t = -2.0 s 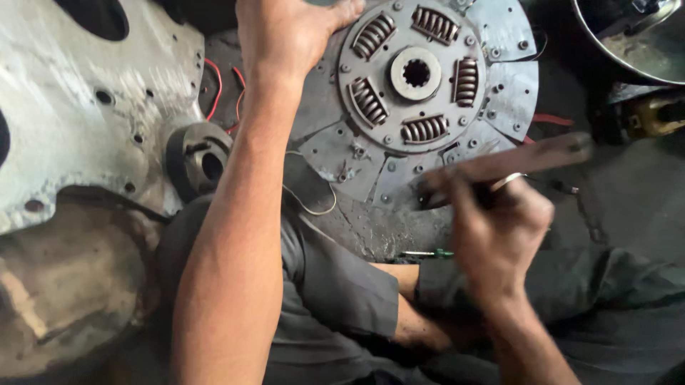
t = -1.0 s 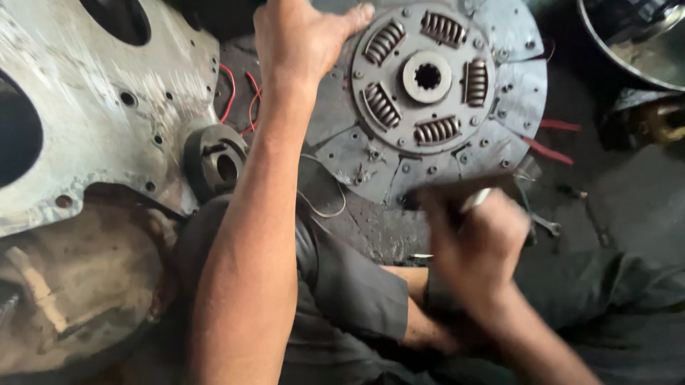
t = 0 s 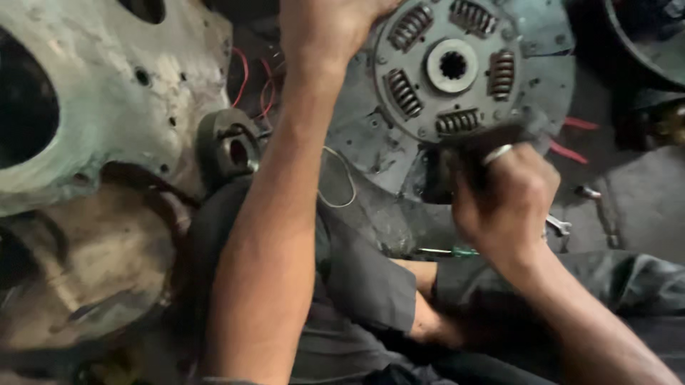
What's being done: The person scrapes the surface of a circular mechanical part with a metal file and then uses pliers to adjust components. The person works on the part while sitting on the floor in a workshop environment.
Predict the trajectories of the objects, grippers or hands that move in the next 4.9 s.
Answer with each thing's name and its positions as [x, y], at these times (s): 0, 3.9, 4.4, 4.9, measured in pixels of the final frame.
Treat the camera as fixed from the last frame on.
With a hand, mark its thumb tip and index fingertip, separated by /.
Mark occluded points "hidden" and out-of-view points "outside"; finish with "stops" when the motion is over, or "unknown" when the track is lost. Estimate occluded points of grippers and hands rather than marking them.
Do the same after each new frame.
flat metal file blade: [487, 141] [538, 186] [532, 185] [527, 244]
right hand: [451, 173]/[449, 156] [499, 149]/[472, 152] [497, 148]/[471, 157] [482, 202]/[474, 194]

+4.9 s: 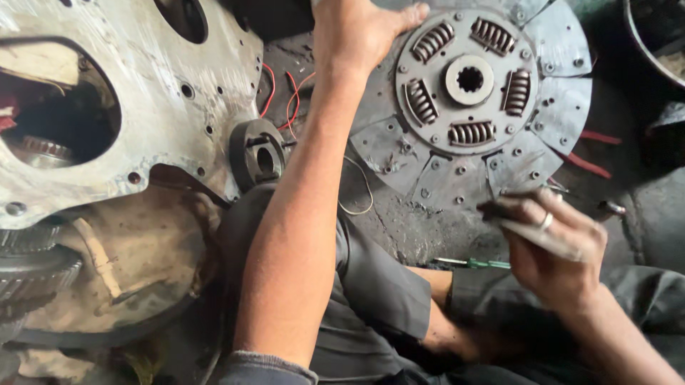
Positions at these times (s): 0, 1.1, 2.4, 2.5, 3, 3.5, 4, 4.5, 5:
flat metal file blade: [535, 236] [631, 76] [557, 74] [563, 69] [524, 98] [551, 67] [525, 153] [520, 146] [519, 162]
left hand: [420, 10]/outside [426, 17]/[374, 25] [431, 19]/[378, 19] [428, 21]/[377, 24] [426, 22]/[370, 23] [426, 23]/[369, 30] [427, 24]/[370, 28] [427, 20]/[370, 26] [429, 20]/[373, 19]
right hand: [492, 198]/[484, 189] [562, 101]/[558, 100] [501, 113]/[511, 105] [502, 106]/[515, 96] [496, 98]/[505, 78] [496, 109]/[503, 100] [495, 137]/[494, 110] [498, 135]/[492, 107] [506, 134]/[484, 108]

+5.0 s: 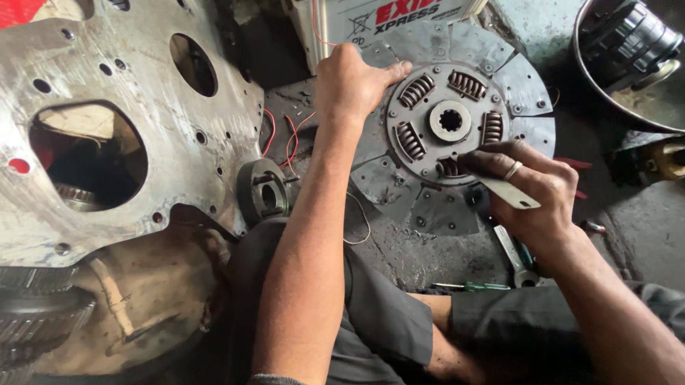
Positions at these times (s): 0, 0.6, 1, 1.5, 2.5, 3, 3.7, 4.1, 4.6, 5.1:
flat metal file blade: [501, 189] [496, 196] [490, 165] [453, 144] [453, 187] [450, 159] [435, 167] [443, 162] [432, 175] [435, 168]
left hand: [409, 67]/[360, 67] [407, 67]/[361, 67] [406, 70]/[359, 72] [404, 71]/[373, 59] [401, 70]/[360, 77] [398, 72]/[358, 82] [402, 72]/[358, 82] [404, 71]/[364, 70] [405, 72]/[367, 62] [406, 72]/[363, 82]
right hand: [487, 164]/[465, 143] [475, 182]/[461, 150] [471, 160]/[459, 150] [430, 179]/[436, 173] [426, 193]/[431, 191] [426, 188]/[435, 183] [417, 167]/[421, 159] [425, 177]/[433, 172] [415, 178]/[414, 170] [413, 174]/[413, 166]

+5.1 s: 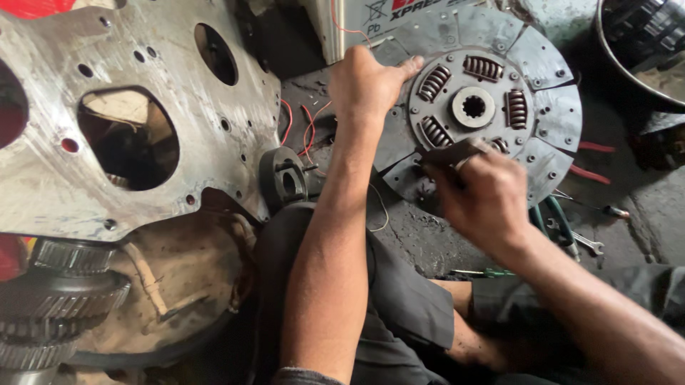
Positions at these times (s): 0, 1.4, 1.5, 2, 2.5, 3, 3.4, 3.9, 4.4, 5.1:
round clutch disc with springs: [473, 108] [464, 117] [470, 118] [478, 116] [478, 117] [484, 119] [479, 117] [476, 107] [476, 97] [486, 85]
flat metal file blade: [452, 154] [568, 296] [548, 305] [514, 252] [504, 248] [514, 240] [516, 235] [522, 231] [510, 204] [510, 204]
left hand: [418, 62]/[375, 74] [378, 142]/[353, 136] [384, 143]/[352, 140] [390, 148]/[377, 145] [385, 153]/[375, 149] [389, 152]/[380, 145] [388, 172]/[383, 164] [436, 180]/[445, 203] [436, 181]/[446, 192] [445, 164]/[455, 180]
right hand: [430, 161]/[430, 152] [539, 283]/[534, 250] [550, 315]/[535, 269] [516, 261]/[533, 235] [492, 252]/[499, 225] [497, 237]/[502, 215] [504, 238]/[507, 215] [510, 232]/[514, 214] [497, 212]/[501, 197] [500, 197]/[505, 184]

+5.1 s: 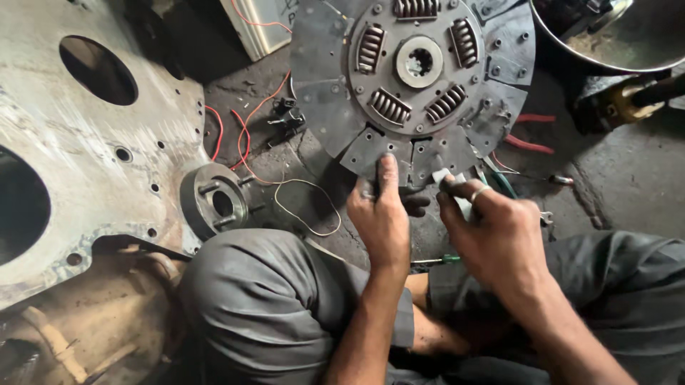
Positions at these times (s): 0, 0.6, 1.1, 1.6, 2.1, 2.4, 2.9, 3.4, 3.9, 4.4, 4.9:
round clutch disc with springs: [418, 63] [424, 61] [423, 47] [425, 58] [429, 56] [424, 61] [423, 47] [427, 59] [425, 63] [419, 52] [414, 59]
flat metal file blade: [456, 196] [457, 201] [443, 178] [436, 178] [435, 188] [432, 181] [433, 190] [441, 168] [447, 177] [443, 187] [450, 145]
left hand: [386, 157]/[402, 171] [389, 150]/[395, 163] [388, 155]/[400, 175] [388, 161]/[405, 178] [386, 151]/[400, 160] [386, 157]/[400, 167] [387, 137]/[400, 164] [390, 161]/[393, 171] [385, 160]/[395, 166] [380, 142]/[393, 152] [384, 161]/[402, 187]
right hand: [444, 189]/[449, 173] [441, 183]/[449, 172] [435, 189]/[444, 184] [424, 196]/[432, 195] [425, 182]/[433, 186] [422, 187]/[430, 184] [422, 170]/[429, 166] [427, 175]/[438, 170] [428, 183]/[440, 182] [428, 169]/[439, 163] [436, 170]/[452, 172]

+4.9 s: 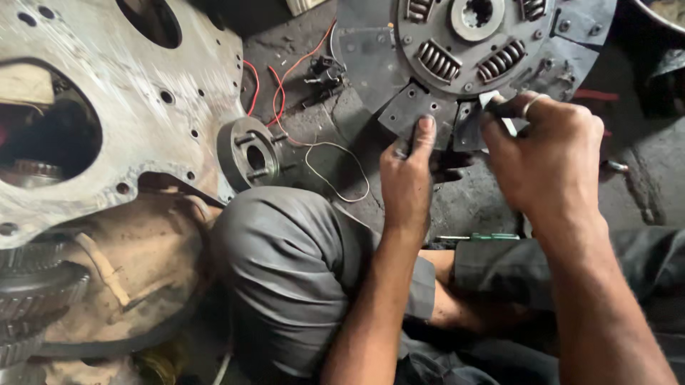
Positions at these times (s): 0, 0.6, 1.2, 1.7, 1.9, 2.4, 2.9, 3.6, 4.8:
flat metal file blade: [502, 114] [503, 136] [513, 132] [522, 149] [520, 110] [540, 147] [544, 144] [520, 116] [511, 147]
left hand: [427, 127]/[441, 157] [427, 125]/[440, 144] [421, 127]/[433, 136] [427, 113]/[438, 126] [424, 131]/[442, 148] [427, 117]/[438, 134] [427, 110]/[436, 114] [427, 126]/[437, 138] [433, 119]/[443, 127]
right hand: [483, 141]/[500, 145] [485, 145]/[497, 137] [494, 148]/[510, 137] [507, 132]/[519, 116] [504, 133]/[518, 118] [517, 149]/[529, 130] [534, 145]/[546, 126] [499, 126]/[511, 110] [490, 117]/[509, 115]

